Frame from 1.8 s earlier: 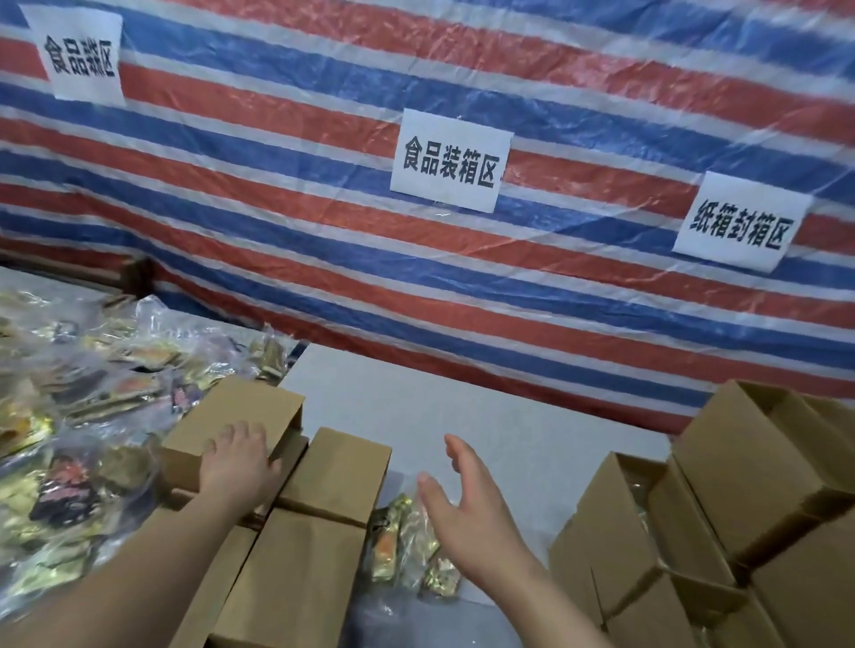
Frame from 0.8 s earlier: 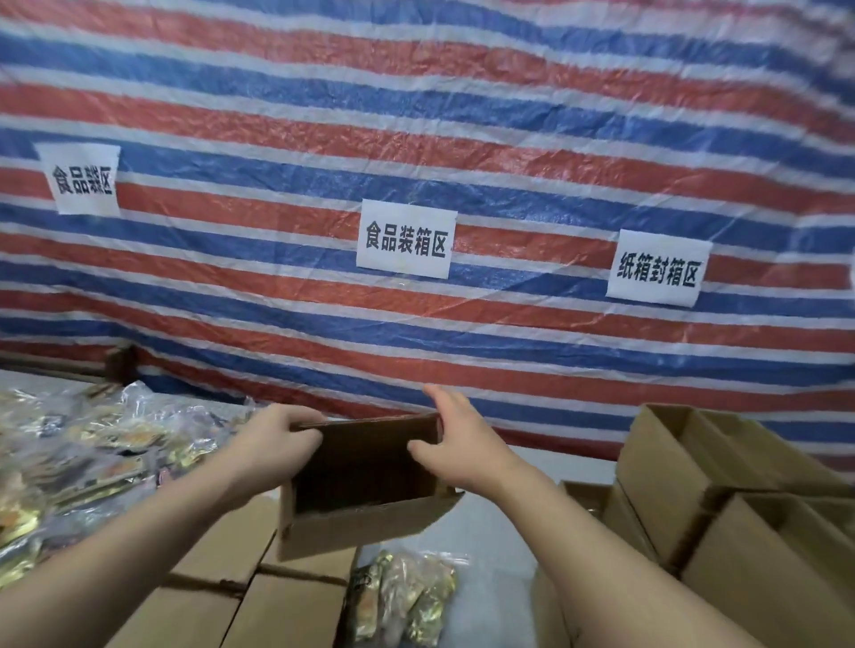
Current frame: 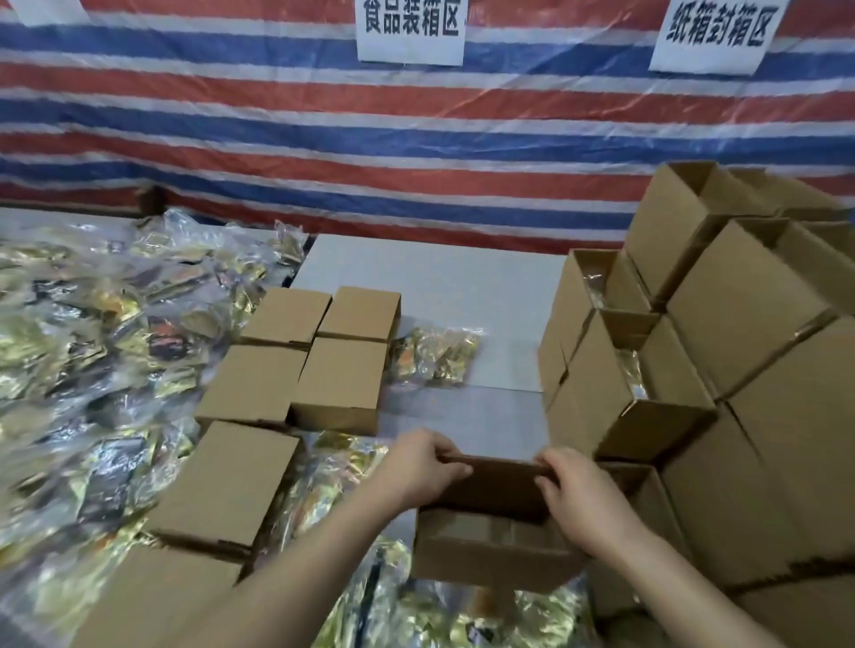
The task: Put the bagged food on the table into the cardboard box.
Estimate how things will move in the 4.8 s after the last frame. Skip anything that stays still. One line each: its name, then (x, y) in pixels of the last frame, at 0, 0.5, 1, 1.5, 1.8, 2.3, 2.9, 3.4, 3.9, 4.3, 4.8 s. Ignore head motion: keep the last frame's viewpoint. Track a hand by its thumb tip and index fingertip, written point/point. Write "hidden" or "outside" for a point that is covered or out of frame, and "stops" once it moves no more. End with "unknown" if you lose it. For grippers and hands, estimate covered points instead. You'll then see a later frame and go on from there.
small brown cardboard box: (494, 524) (468, 519) (458, 450) (457, 448) (468, 466) (468, 466) (468, 466) (468, 466) (468, 466) (468, 466) (459, 473)
clear bag of gold snack packets: (421, 621) (421, 621) (421, 621) (421, 621) (421, 621) outside (411, 645) (438, 509) (500, 455) (516, 438) (455, 440)
left hand: (470, 466)/(461, 470) (449, 461)/(441, 464) (426, 443)/(421, 447) (432, 434)/(417, 416) (455, 455)/(448, 439) outside/(447, 596) (448, 583)/(421, 581) (449, 401)/(446, 441) (461, 366)/(472, 387) (483, 411)/(494, 403) (442, 476)/(437, 434)
right hand: (537, 474)/(531, 469) (512, 470)/(514, 481) (487, 451)/(490, 459) (484, 447)/(491, 437) (497, 441)/(505, 430) (510, 464)/(513, 447) (499, 470)/(494, 469) (416, 546)/(437, 436) (485, 425)/(476, 420) (501, 409)/(487, 410) (466, 438)/(441, 415)

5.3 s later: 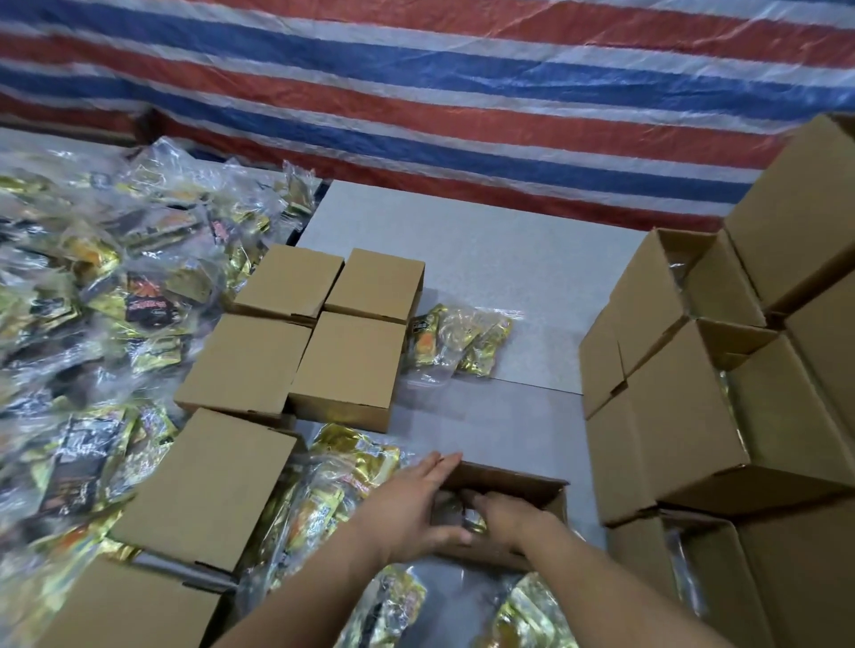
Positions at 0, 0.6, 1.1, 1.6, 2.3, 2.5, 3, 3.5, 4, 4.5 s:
small brown cardboard box: (497, 516) (498, 516) (495, 517) (506, 534) (506, 534) (506, 534) (506, 534) (506, 534) (496, 510) (497, 523)
clear bag of gold snack packets: (468, 517) (467, 511) (463, 507) (497, 507) (497, 507) (497, 507) (497, 507) (497, 507) (497, 507) hidden
clear bag of gold snack packets: outside outside outside outside outside outside (573, 617) (614, 518) (627, 444) (497, 487)
left hand: (471, 535)/(457, 444) (471, 533)/(458, 446) (471, 525)/(456, 444) (482, 489)/(464, 432) outside outside (518, 521)/(525, 532) (546, 404)/(588, 429) (454, 459)/(443, 430) (453, 466)/(455, 443)
right hand: (460, 541)/(464, 494) (446, 534)/(454, 544) (468, 514)/(472, 522) (558, 436)/(544, 434) (600, 520)/(580, 512) (585, 527)/(566, 522) (547, 509)/(547, 505) (552, 461)/(542, 427) (571, 434)/(556, 400) (506, 502)/(499, 489)

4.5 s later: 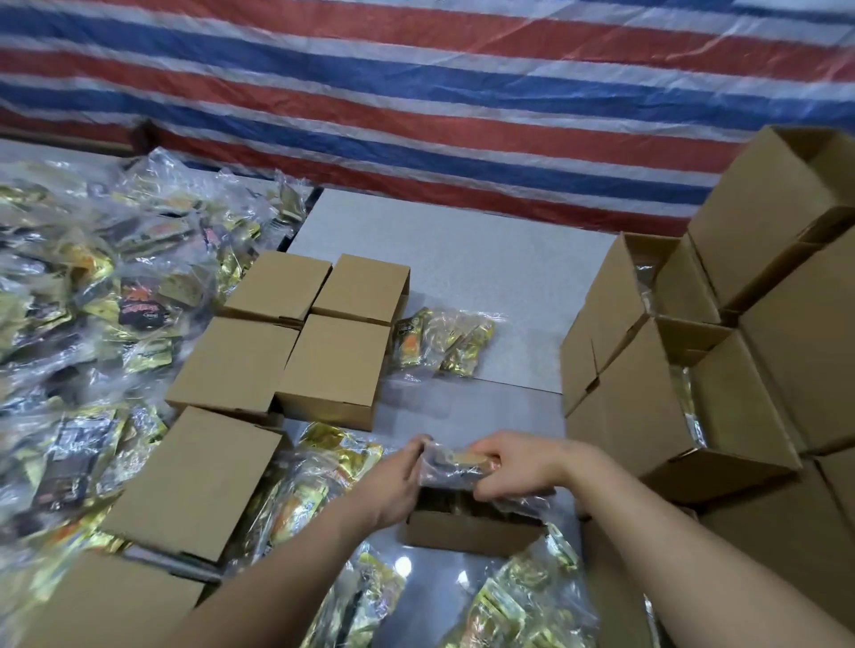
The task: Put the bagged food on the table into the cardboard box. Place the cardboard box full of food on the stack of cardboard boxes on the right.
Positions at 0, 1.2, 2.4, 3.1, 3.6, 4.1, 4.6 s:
small brown cardboard box: (472, 514) (471, 509) (599, 558) (760, 609) (730, 566) (730, 567) (715, 558)
clear bag of gold snack packets: (468, 477) (464, 500) (603, 557) (761, 599) (726, 564) (723, 554) (708, 548)
left hand: (429, 459)/(433, 438) (429, 456)/(430, 433) (578, 525)/(546, 561) (753, 586)/(734, 617) (739, 572)/(725, 609) (772, 568)/(720, 609) (736, 558)/(706, 622)
right hand: (475, 491)/(471, 479) (471, 442)/(472, 440) (668, 545)/(673, 571) outside (814, 603)/(840, 568) (797, 611)/(810, 553) (773, 599)/(783, 544)

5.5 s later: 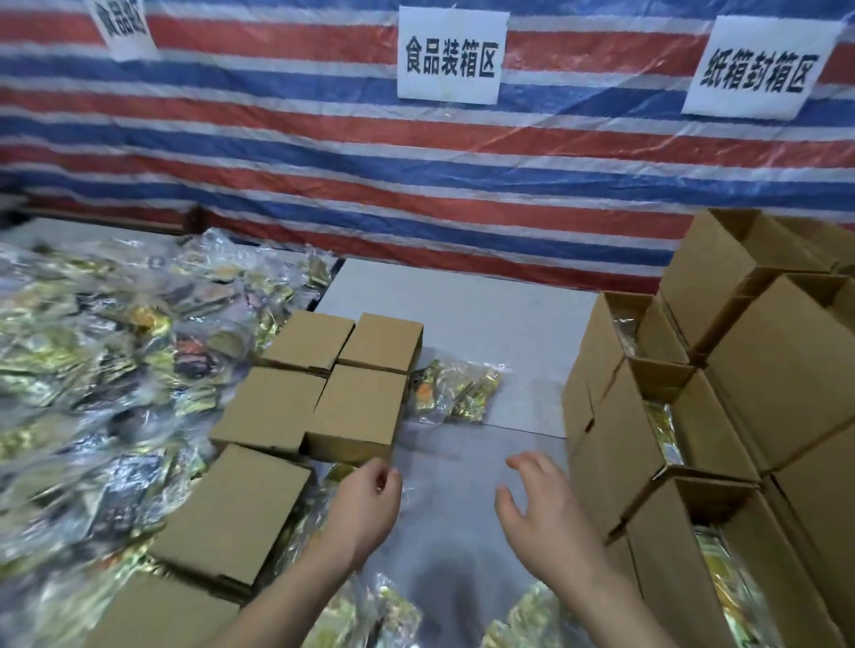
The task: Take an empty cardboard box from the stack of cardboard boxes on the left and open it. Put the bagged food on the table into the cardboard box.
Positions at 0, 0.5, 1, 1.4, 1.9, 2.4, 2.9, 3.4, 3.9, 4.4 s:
small brown cardboard box: (357, 413) (355, 407) (352, 404) (391, 385) (498, 449) (465, 553) (458, 548) (455, 550) (443, 567) (443, 567)
clear bag of gold snack packets: hidden hidden hidden hidden outside outside outside (321, 646) (336, 576) (479, 508)
left hand: (390, 469)/(388, 495) (398, 435)/(370, 402) (379, 430)/(368, 397) (368, 347)/(386, 344) (448, 383)/(469, 387) (431, 503)/(443, 505) (368, 520)/(366, 507) (358, 641)/(309, 574) (353, 497)/(350, 478) (499, 389)/(492, 418)
right hand: (500, 483)/(506, 458) (480, 500)/(486, 474) (490, 455)/(496, 434) (480, 370)/(487, 346) (542, 393)/(541, 398) (510, 518)/(507, 521) (515, 525)/(509, 516) (515, 522)/(509, 511) (434, 482)/(431, 475) (471, 478)/(450, 446)

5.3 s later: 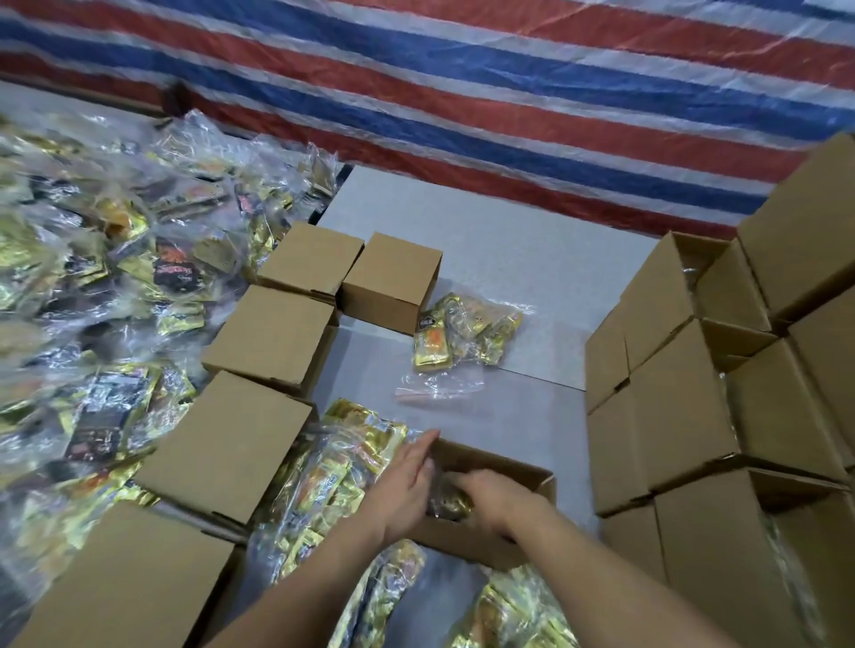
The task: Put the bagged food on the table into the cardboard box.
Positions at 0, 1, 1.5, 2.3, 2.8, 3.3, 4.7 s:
small brown cardboard box: (478, 505) (483, 511) (476, 513) (474, 524) (518, 646) (518, 646) (485, 507)
clear bag of gold snack packets: (452, 500) (455, 511) (475, 524) (475, 524) (475, 524) (475, 524) hidden
clear bag of gold snack packets: (301, 550) (301, 550) (301, 550) (298, 587) (406, 459) (657, 350) (459, 496)
left hand: (428, 456)/(433, 426) (434, 464)/(437, 430) (349, 507)/(334, 475) (317, 605)/(293, 570) (370, 406)/(350, 367) (628, 281)/(613, 265) (438, 442)/(452, 443)
right hand: (461, 521)/(443, 478) (469, 494)/(481, 513) (492, 470)/(497, 451) (492, 466)/(502, 443) (463, 392)/(420, 378) (618, 306)/(553, 276) (459, 521)/(457, 491)

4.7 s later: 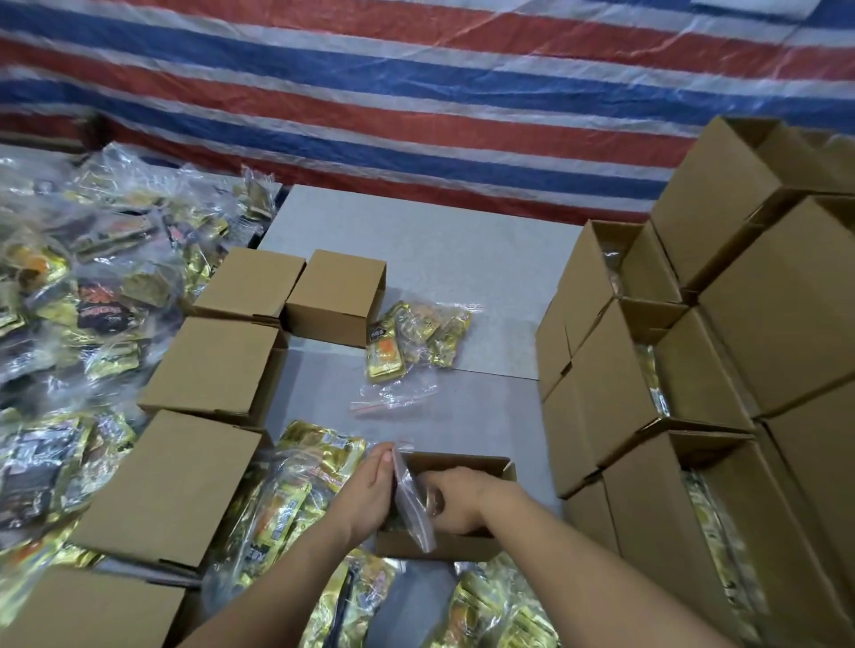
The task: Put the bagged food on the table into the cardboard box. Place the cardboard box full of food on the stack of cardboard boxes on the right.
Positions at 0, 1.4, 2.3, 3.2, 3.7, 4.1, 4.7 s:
small brown cardboard box: (445, 508) (447, 513) (449, 481) hidden hidden outside outside
clear bag of gold snack packets: (417, 501) (421, 511) (464, 481) hidden hidden hidden outside
left hand: (391, 450)/(407, 449) (397, 460)/(410, 467) (423, 497)/(433, 493) unknown
right hand: (421, 526)/(418, 497) (436, 516)/(440, 534) (502, 460)/(489, 444) unknown

